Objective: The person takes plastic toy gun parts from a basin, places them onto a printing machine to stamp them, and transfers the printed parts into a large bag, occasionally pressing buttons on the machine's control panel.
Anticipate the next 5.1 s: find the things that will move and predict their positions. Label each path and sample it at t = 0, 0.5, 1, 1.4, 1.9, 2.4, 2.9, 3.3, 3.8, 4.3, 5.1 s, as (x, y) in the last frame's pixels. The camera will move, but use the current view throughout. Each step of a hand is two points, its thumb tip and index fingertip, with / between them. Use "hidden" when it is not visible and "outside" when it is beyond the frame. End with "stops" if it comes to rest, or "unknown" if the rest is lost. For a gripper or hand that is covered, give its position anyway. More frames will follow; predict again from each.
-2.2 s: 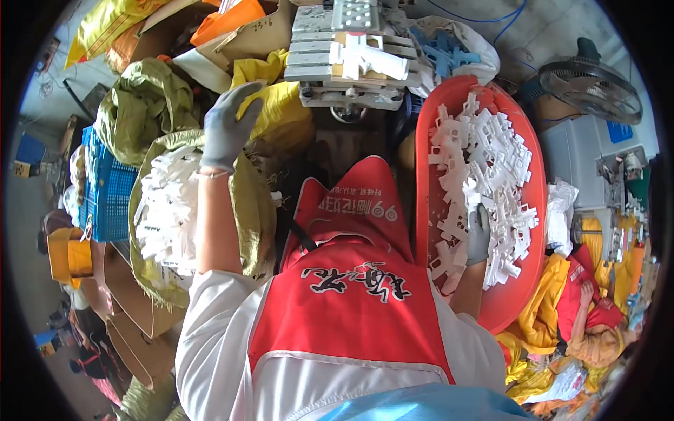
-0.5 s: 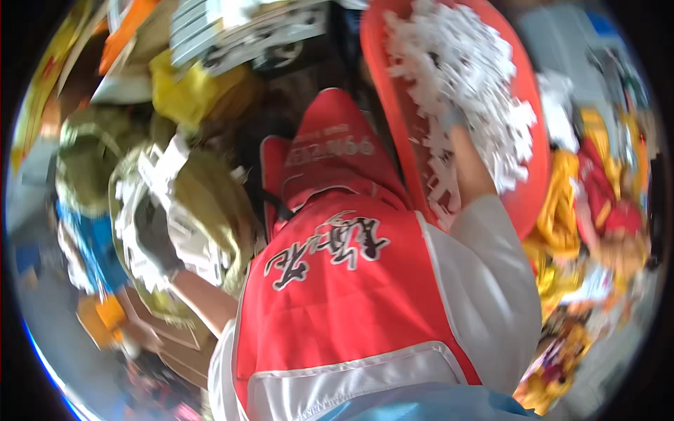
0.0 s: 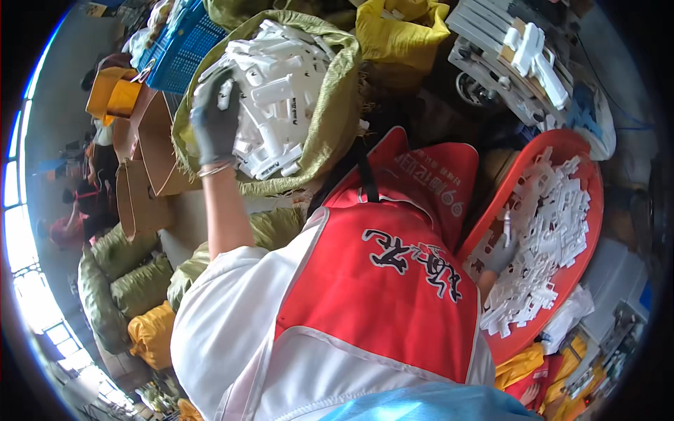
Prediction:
white plastic toy gun part: (509, 226) (499, 190) (498, 186) (498, 344) (498, 279) (518, 303) (544, 233) (512, 304) (466, 315) (506, 305) (506, 305)
left hand: (236, 85)/(230, 70) (459, 175)/(469, 151) (457, 159)/(466, 156) (436, 159)/(442, 158) (409, 174)/(411, 171) (388, 177)/(390, 169) (389, 181)/(393, 174) (396, 178)/(399, 170) stops
right hand: (504, 234)/(515, 228) (532, 218)/(522, 204) (498, 221)/(520, 210) (488, 342)/(486, 338) (498, 294)/(495, 296) (516, 313)/(512, 309) (539, 243)/(539, 243) (504, 303)/(505, 304) (456, 326)/(454, 328) (473, 311)/(478, 319) (478, 278)/(479, 277)

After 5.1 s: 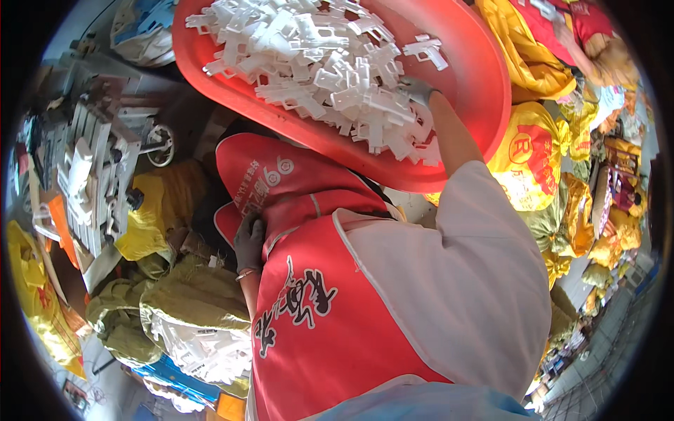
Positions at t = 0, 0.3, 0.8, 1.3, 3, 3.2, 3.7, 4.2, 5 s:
white plastic toy gun part: (79, 172) (79, 172) (79, 172) (56, 245) hidden hidden hidden hidden hidden
white plastic toy gun part: hidden hidden (370, 90) (75, 142) (81, 180) (81, 180) (81, 180) (81, 180) (74, 226)
white plastic toy gun part: hidden hidden hidden hidden hidden hidden (326, 76) (321, 76) (84, 131)
left hand: (257, 222)/(254, 213) (240, 223)/(234, 213) (91, 228)/(79, 224) (81, 259)/(71, 260) (187, 378)/(180, 380) (167, 360)/(159, 359) (136, 311)/(126, 306) (99, 253)/(89, 246) (94, 250)/(81, 247)
right hand: (394, 86)/(395, 83) (410, 117)/(401, 105) (411, 94)/(395, 76) (109, 94)/(100, 83) (370, 75)/(352, 66) (372, 82)/(357, 73) (354, 74)/(343, 57) (349, 82)/(334, 66) (133, 90)/(118, 78)

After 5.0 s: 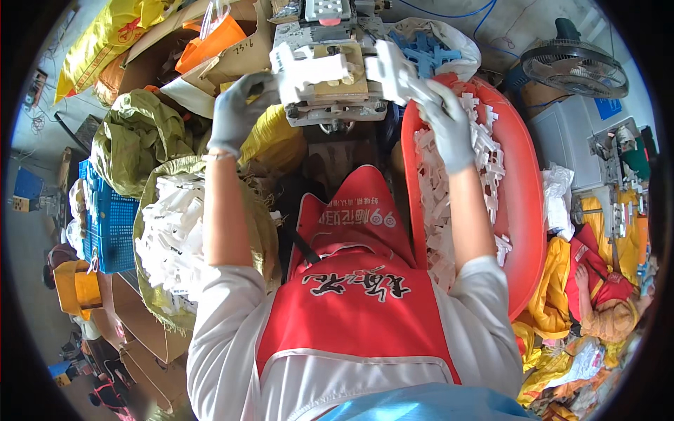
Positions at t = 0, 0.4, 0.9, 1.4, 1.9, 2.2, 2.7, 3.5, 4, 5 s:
white plastic toy gun part: (305, 71) (260, 128) (227, 158) hidden hidden hidden hidden hidden hidden hidden
white plastic toy gun part: (398, 74) (346, 69) (350, 72) (350, 72) (350, 72) (350, 72) (350, 72) (195, 166) hidden hidden
white plastic toy gun part: hidden hidden (449, 202) (457, 201) (476, 190) (459, 201) (458, 170) (345, 62) (330, 67) (344, 73)
left hand: (275, 94)/(269, 77) (238, 157)/(232, 141) (201, 191)/(197, 176) (164, 266)/(153, 257) (182, 198)/(175, 187) (262, 123)/(261, 108) (318, 79)/(316, 59) (185, 197)/(176, 185) (143, 272)/(134, 269) (130, 304)/(129, 298)
right hand: (427, 105)/(426, 86) (377, 83)/(363, 63) (455, 199)/(459, 193) (446, 215)/(451, 201) (478, 208)/(490, 195) (466, 219)/(472, 206) (466, 195)/(469, 181) (375, 76)/(363, 58) (316, 115)/(310, 93) (198, 159)/(190, 156)

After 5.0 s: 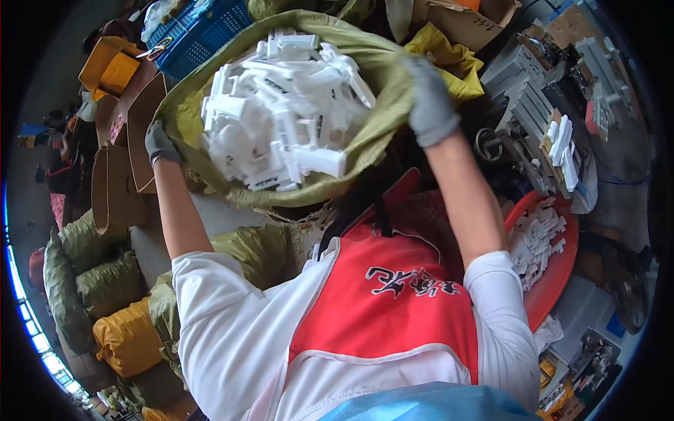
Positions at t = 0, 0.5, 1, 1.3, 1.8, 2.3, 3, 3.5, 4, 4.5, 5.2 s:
white plastic toy gun part: (563, 149) (563, 149) (563, 149) (563, 149) (563, 149) (567, 127) (477, 104) hidden hidden hidden hidden
white plastic toy gun part: hidden hidden hidden (520, 249) (515, 250) (586, 218) (562, 153) (558, 151) (558, 151) (558, 151) (568, 139)
white plastic toy gun part: hidden hidden hidden hidden hidden hidden hidden hidden (507, 261) (508, 257) (549, 270)
green woven sack of printed parts: (284, 108) (311, 117) (295, 116) stops
left hand: (161, 112)/(166, 106) (151, 121)/(159, 114) (173, 86)/(171, 76) (330, 51)/(338, 37) (527, 123)/(535, 116) (539, 110)/(547, 97) (429, 107)/(435, 86) (335, 62)/(330, 46) (438, 108)/(442, 93) (461, 132)/(468, 122) (541, 119)/(551, 107)
right hand: (415, 65)/(405, 54) (472, 77)/(454, 68) (473, 213)/(476, 204) (506, 254)/(514, 253) (502, 253)/(522, 254) (567, 233)/(584, 224) (565, 183)/(576, 163) (536, 284)/(541, 282) (500, 267)/(510, 268) (492, 271)/(505, 262) (535, 280)/(548, 274)

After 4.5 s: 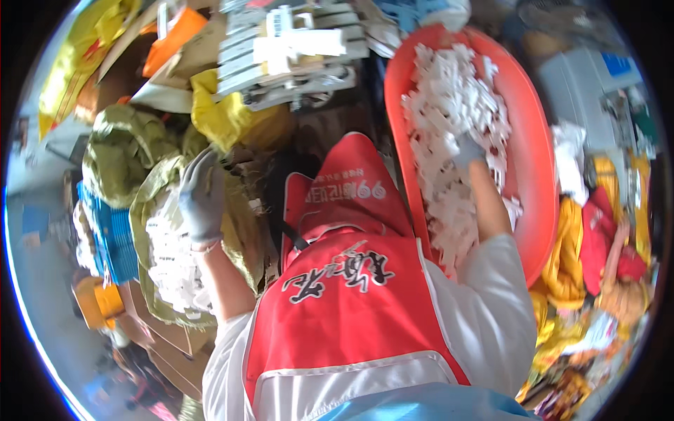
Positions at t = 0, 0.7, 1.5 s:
white plastic toy gun part: (295, 43) (281, 25) (186, 143)
white plastic toy gun part: (453, 128) (478, 105) (296, 42)
left hand: (215, 167)/(211, 155) (249, 56)/(242, 36) (184, 178)/(170, 168)
right hand: (454, 155)/(457, 135) (476, 131)/(483, 110) (344, 55)/(329, 26)

